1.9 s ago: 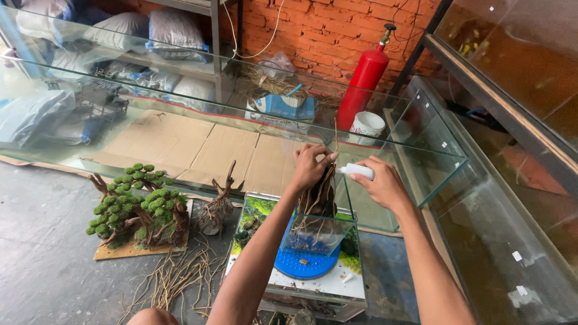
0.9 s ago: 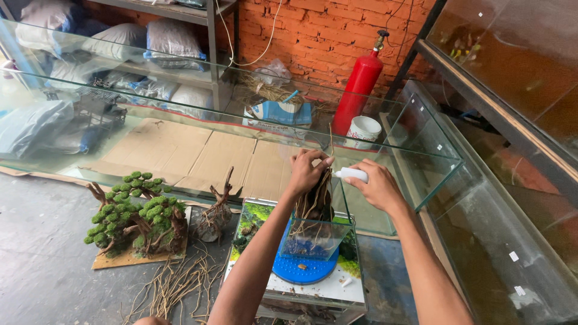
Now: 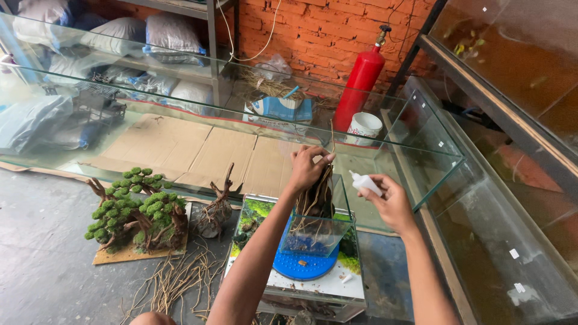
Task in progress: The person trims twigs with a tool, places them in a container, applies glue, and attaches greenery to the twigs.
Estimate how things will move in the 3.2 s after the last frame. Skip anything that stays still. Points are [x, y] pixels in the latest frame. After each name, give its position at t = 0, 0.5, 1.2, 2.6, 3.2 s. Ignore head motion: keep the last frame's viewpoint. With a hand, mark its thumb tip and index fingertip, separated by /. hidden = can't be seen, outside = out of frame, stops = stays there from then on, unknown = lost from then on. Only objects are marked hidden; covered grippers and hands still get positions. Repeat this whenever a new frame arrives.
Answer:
small white glue bottle: [367, 184] [364, 237] [359, 202] [364, 199] [358, 244]
right hand: [360, 190]/[365, 178] [358, 243]/[363, 232] [353, 208]/[357, 196] [365, 203]/[366, 195] [350, 250]/[360, 235]

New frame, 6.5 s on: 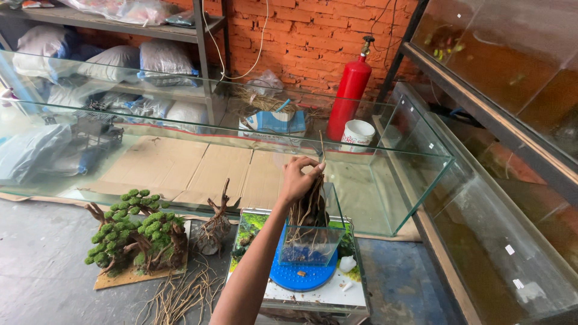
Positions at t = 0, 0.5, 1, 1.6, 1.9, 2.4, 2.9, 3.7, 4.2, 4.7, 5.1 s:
orange-handled pruning shears: hidden hidden outside [385, 206] [366, 190] [376, 234] outside outside outside outside outside
small tan scrap: [302, 274] [302, 274] [302, 274] [302, 274] [302, 274] [302, 274] [302, 274] [300, 274] [301, 269] [306, 261] [301, 266]
left hand: [324, 165]/[321, 169] [311, 154]/[315, 162] [317, 182]/[300, 167] [333, 189]/[311, 181] [329, 186]/[311, 182] [302, 173]/[283, 158] outside/[291, 319] outside outside [305, 263]/[307, 261] [300, 265]/[300, 268]

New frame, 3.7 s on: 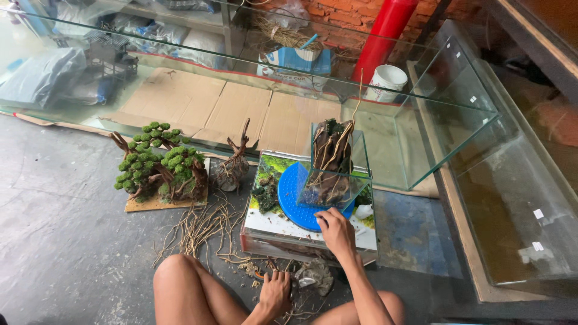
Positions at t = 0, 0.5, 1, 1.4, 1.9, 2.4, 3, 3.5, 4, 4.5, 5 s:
orange-handled pruning shears: [267, 274] [263, 278] [297, 296] [297, 296] [297, 296] [297, 296] [297, 296] [297, 296] [297, 296] [297, 296] hidden
small tan scrap: [318, 216] [320, 212] [328, 203] [320, 208] [321, 212] [320, 213] [321, 212] [321, 213] [325, 215] [315, 211] [322, 208]
left hand: [290, 299]/[287, 277] [298, 281]/[293, 284] [327, 206]/[330, 204] [321, 207]/[320, 210] [321, 211]/[321, 215] [309, 212]/[301, 229] [322, 212]/[320, 219] [320, 213]/[319, 222] [322, 212]/[323, 222] [315, 210]/[315, 221] [324, 208]/[323, 219]
right hand: [318, 218]/[317, 215] [324, 215]/[319, 214] [331, 210]/[324, 209] [324, 215]/[318, 215] [322, 218]/[319, 216] [322, 217]/[317, 218] [324, 217]/[319, 217] [325, 218]/[321, 214] [332, 218]/[326, 218] [319, 216]/[323, 220] [328, 211]/[322, 210]

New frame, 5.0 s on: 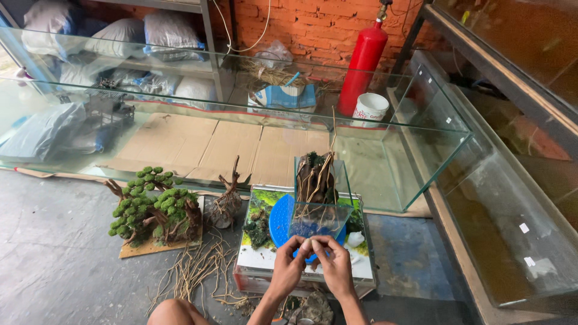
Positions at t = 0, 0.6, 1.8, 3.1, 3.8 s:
small tan scrap: [310, 240] [332, 234] [312, 247] stops
left hand: [309, 241]/[310, 252] [334, 226]/[326, 238] [320, 158]/[320, 136] [328, 157]/[333, 150] [315, 157]/[319, 146]
right hand: [314, 243]/[308, 242] [336, 236]/[335, 235] [339, 153]/[337, 151] [338, 153]/[334, 156] [346, 155]/[344, 154]

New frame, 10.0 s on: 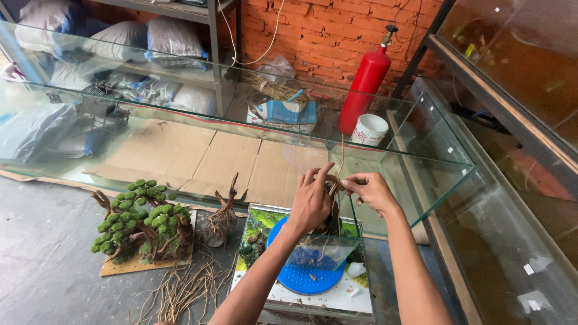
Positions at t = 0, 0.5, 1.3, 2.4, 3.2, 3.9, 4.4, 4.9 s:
small white glue bottle: [356, 269] [356, 269] [356, 269] [381, 230] [363, 190] [360, 192] stops
left hand: [321, 195]/[333, 162] [323, 196]/[334, 162] [325, 195]/[331, 159] [319, 184]/[323, 174] [318, 179]/[318, 177] stops
right hand: [344, 184]/[342, 181] [344, 184]/[341, 182] [348, 183]/[345, 180] [374, 236]/[374, 224] [364, 183]/[362, 190] [360, 185]/[360, 190] stops

